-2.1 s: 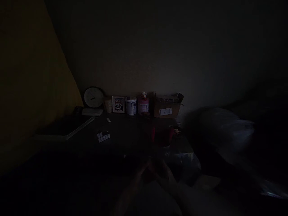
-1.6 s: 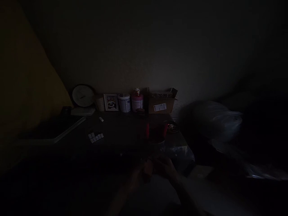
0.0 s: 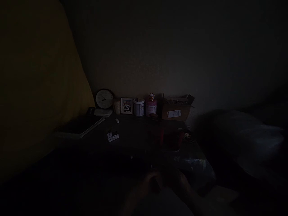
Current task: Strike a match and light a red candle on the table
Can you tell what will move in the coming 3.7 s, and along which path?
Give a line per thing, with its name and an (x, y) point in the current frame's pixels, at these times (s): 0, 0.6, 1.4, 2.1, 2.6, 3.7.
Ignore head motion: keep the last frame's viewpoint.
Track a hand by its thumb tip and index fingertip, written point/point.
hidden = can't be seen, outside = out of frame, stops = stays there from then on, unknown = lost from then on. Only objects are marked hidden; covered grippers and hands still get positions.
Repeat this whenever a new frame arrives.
small matchbox: (156, 183) (156, 184) (156, 184) (159, 175) (156, 172) (155, 164)
left hand: (158, 170)/(162, 180) (159, 172)/(164, 184) (158, 173)/(163, 180) (156, 166)/(161, 167) (151, 161)/(153, 158) (156, 160)/(156, 155)
right hand: (167, 173)/(161, 171) (168, 171)/(164, 179) (169, 179)/(165, 179) (172, 167)/(169, 165) (165, 171)/(164, 172) (170, 159)/(171, 154)

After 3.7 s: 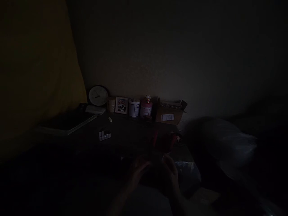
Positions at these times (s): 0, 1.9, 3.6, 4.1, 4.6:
small matchbox: (146, 165) hidden (148, 162) (151, 159) (142, 158)
right hand: (162, 161)/(162, 155) (164, 168)/(160, 162) (166, 166)/(162, 161) (167, 159)/(165, 157) (170, 158)/(167, 158)

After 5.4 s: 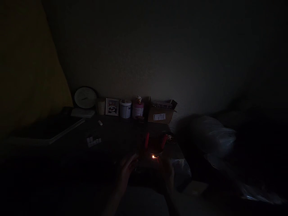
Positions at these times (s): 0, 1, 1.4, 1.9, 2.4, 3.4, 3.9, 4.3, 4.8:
wooden matchstick: (156, 157) (154, 151) (154, 144) (154, 140) (153, 134) (151, 133) (151, 133) (151, 133) (155, 132)
right hand: (158, 161)/(158, 156) (157, 158)/(157, 155) (158, 148)/(158, 148) (157, 143)/(157, 144) (156, 137)/(156, 137) (154, 135)/(154, 136) (154, 136)/(154, 136) (154, 136)/(154, 136) (159, 134)/(160, 135)

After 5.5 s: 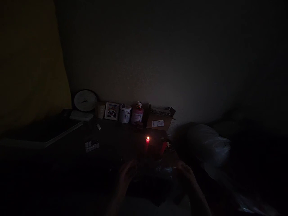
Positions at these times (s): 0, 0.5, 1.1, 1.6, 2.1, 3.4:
small matchbox: (131, 170) (132, 171) (133, 173) (135, 171) (135, 173) (137, 183)
left hand: (130, 165)/(131, 162) (131, 165)/(132, 163) (135, 168)/(135, 166) (132, 166)/(135, 164) (131, 165)/(135, 165) (142, 181)/(141, 179)
right hand: (177, 164)/(176, 169) (180, 159)/(179, 158) (171, 141)/(170, 144) (175, 157)/(172, 157) (147, 175)/(145, 179) (141, 187)/(140, 180)

